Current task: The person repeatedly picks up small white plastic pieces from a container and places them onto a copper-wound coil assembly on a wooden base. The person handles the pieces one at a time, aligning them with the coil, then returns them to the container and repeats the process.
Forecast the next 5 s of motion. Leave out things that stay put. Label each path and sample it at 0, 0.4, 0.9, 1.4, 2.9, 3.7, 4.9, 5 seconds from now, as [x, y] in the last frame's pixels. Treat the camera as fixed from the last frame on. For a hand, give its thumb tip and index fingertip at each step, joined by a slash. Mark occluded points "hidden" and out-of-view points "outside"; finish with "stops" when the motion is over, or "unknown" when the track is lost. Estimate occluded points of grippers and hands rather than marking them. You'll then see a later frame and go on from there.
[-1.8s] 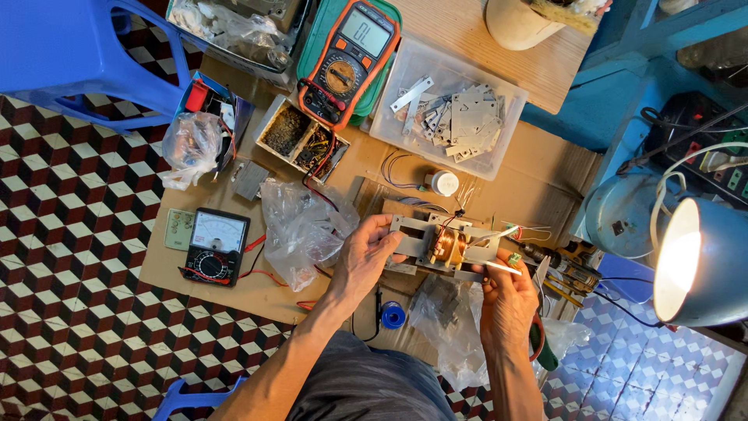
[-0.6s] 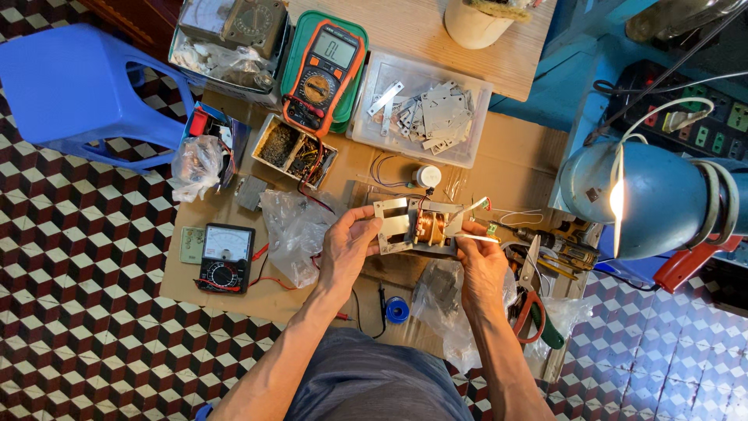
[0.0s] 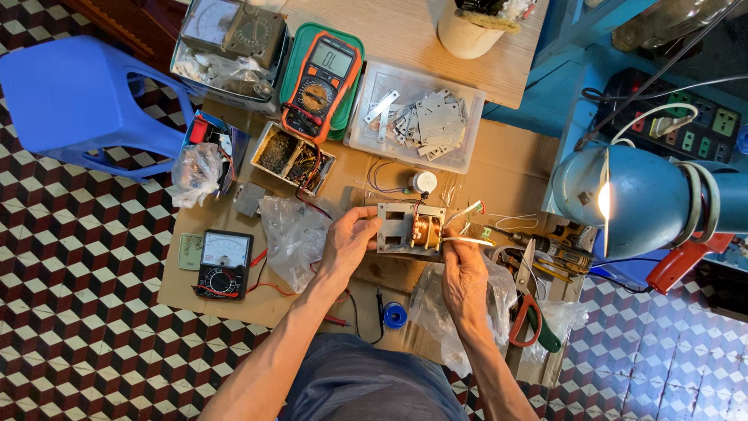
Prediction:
E-shaped metal plate: hidden hidden hidden hidden [368, 164] [363, 205] [351, 229] [352, 229]
E-shaped metal plate: hidden hidden hidden hidden [438, 110] [497, 200] [450, 241] [447, 240]
left hand: [379, 219]/[377, 211] [388, 218]/[385, 211] [388, 241]/[392, 221] [405, 162]/[402, 138] [376, 186]/[355, 154] [355, 218]/[348, 183] [340, 240]/[342, 233] [342, 241]/[344, 234]
right hand: [448, 246]/[447, 229] [446, 246]/[446, 228] [444, 251]/[445, 232] [489, 259]/[490, 244] [438, 140]/[440, 120] [513, 204]/[505, 203] [464, 250]/[455, 247] [463, 251]/[454, 248]

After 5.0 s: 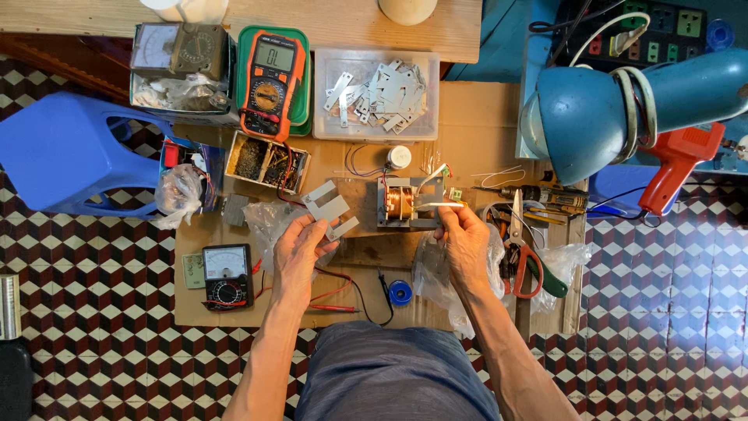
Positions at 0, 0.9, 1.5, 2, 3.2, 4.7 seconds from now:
E-shaped metal plate: [330, 209] [361, 208] [366, 201] [379, 200] hidden hidden
left hand: [321, 222]/[324, 216] [347, 211]/[348, 210] [352, 205]/[353, 203] [370, 202]/[369, 197] [379, 102]/[365, 79] [389, 115]/[378, 83]
right hand: [445, 207]/[436, 207] [421, 213]/[420, 193] [418, 219]/[421, 195] [418, 218]/[420, 196] [435, 122]/[437, 109] [490, 172]/[487, 167]

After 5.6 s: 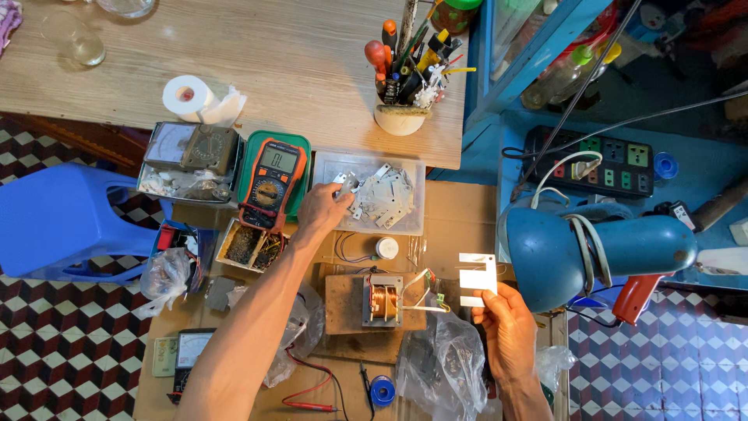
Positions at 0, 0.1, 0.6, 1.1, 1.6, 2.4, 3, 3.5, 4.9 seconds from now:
E-shaped metal plate: [478, 280] [487, 287] [443, 311] [430, 307] [413, 298] [415, 291] [414, 289] [414, 288] hidden
E-shaped metal plate: [346, 185] [347, 185] [319, 258] [307, 349] [328, 331] [355, 293] [359, 290] stops
left hand: [347, 189]/[342, 186] [348, 190]/[347, 193] [311, 265]/[310, 255] [293, 349]/[300, 343] [310, 332]/[320, 323] [338, 294]/[339, 287] [342, 288]/[345, 286] [344, 286]/[349, 284] [350, 285]/[351, 284]
right hand: [491, 294]/[487, 285] [495, 303]/[491, 294] [456, 329]/[452, 319] [443, 321]/[435, 312] [425, 308]/[418, 302] [426, 298]/[421, 292] [428, 298]/[422, 293] [425, 298]/[420, 297] [406, 316]/[408, 301]

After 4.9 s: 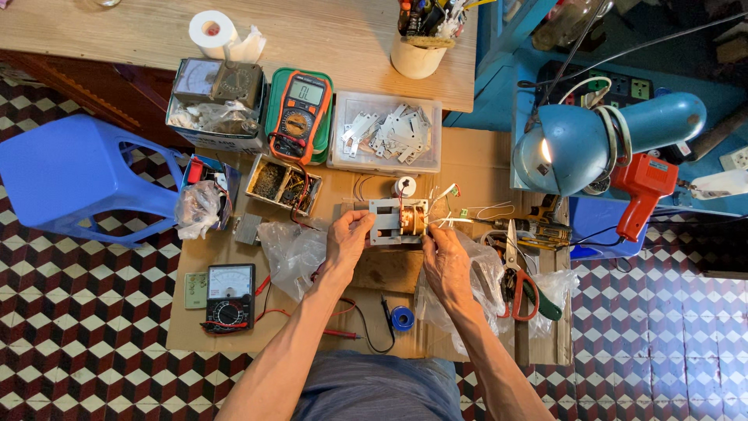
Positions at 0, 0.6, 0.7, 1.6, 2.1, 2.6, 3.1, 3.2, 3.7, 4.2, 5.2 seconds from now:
E-shaped metal plate: hidden hidden hidden hidden hidden hidden hidden hidden [392, 155] [425, 151] [454, 168]
left hand: [372, 216]/[372, 217] [381, 212]/[380, 211] [385, 211]/[382, 210] [389, 161]/[380, 138] [403, 170]/[399, 147] [388, 177]/[395, 162] [379, 167]/[381, 160] [375, 150]/[374, 144] [368, 156]/[365, 140] [361, 151]/[349, 145] [392, 153]/[380, 143]
right hand: [427, 238]/[428, 226] [426, 236]/[429, 223] [427, 235]/[430, 223] [502, 263]/[497, 250] [453, 175]/[449, 169] [413, 153]/[415, 136] [416, 163]/[420, 156] [414, 163]/[419, 153] [407, 173]/[407, 152] [442, 155]/[434, 157] [469, 182]/[463, 178]

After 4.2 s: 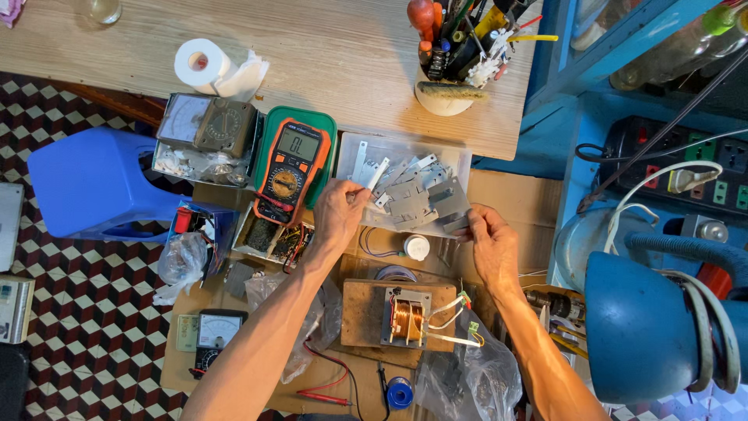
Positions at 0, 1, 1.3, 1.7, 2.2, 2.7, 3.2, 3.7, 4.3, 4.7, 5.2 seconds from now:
copper coil transformer: [407, 319] [407, 319] [407, 319] [407, 319] [407, 319] [407, 319] [407, 319] [407, 319] [407, 319] [407, 315] [410, 303]
E-shaped metal plate: [450, 205] [485, 232] [524, 283] [545, 351] [511, 369] [507, 371] [483, 343] [479, 315] [439, 298] [437, 296] [436, 288]
E-shaped metal plate: hidden [396, 195] [359, 205] [329, 314] [340, 325] [336, 225] [335, 229] [333, 313] [356, 294] [365, 287] [379, 280]
E-shaped metal plate: hidden hidden [393, 209] [359, 303] [362, 305] [362, 305] [362, 305] [362, 305] hidden hidden hidden
left hand: [373, 197]/[360, 188] [408, 205]/[396, 190] [364, 210]/[364, 210] [331, 317]/[336, 310] [336, 326]/[336, 321] [334, 219]/[332, 213] [324, 227]/[330, 230] [320, 335]/[317, 314] [338, 307]/[340, 293] [346, 298]/[350, 285] [359, 288]/[363, 276]
right hand: [472, 214]/[461, 212] [502, 253]/[495, 245] [536, 310]/[530, 298] [554, 387]/[549, 371] [527, 405]/[525, 388] [527, 405]/[517, 387] [502, 370]/[491, 356] [494, 339]/[489, 326] [452, 313]/[445, 305] [451, 313]/[444, 304] [449, 307]/[446, 300]

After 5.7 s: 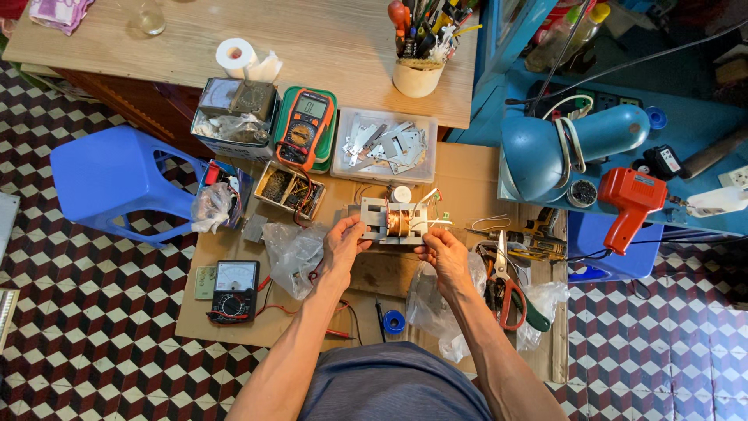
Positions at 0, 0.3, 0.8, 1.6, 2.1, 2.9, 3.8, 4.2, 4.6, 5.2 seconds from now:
E-shaped metal plate: hidden hidden hidden hidden hidden [358, 232] [324, 238] [342, 260] [339, 243] [344, 252]
E-shaped metal plate: hidden hidden hidden hidden hidden hidden [398, 152] [404, 160] [405, 143] [461, 208]
left hand: [361, 224]/[363, 220] [362, 226]/[362, 222] [361, 227]/[362, 222] [366, 225]/[366, 221] [373, 226]/[373, 222] [361, 244]/[336, 219] [301, 227]/[305, 229] [321, 247]/[328, 245] [329, 247]/[325, 231] [331, 247]/[330, 239]
right hand: [426, 236]/[424, 232] [424, 236]/[421, 232] [416, 237]/[418, 225] [411, 242]/[418, 227] [413, 244]/[418, 227] [467, 239]/[468, 222] [406, 145]/[410, 136] [399, 145]/[405, 140] [417, 143]/[416, 139] [473, 223]/[470, 219]

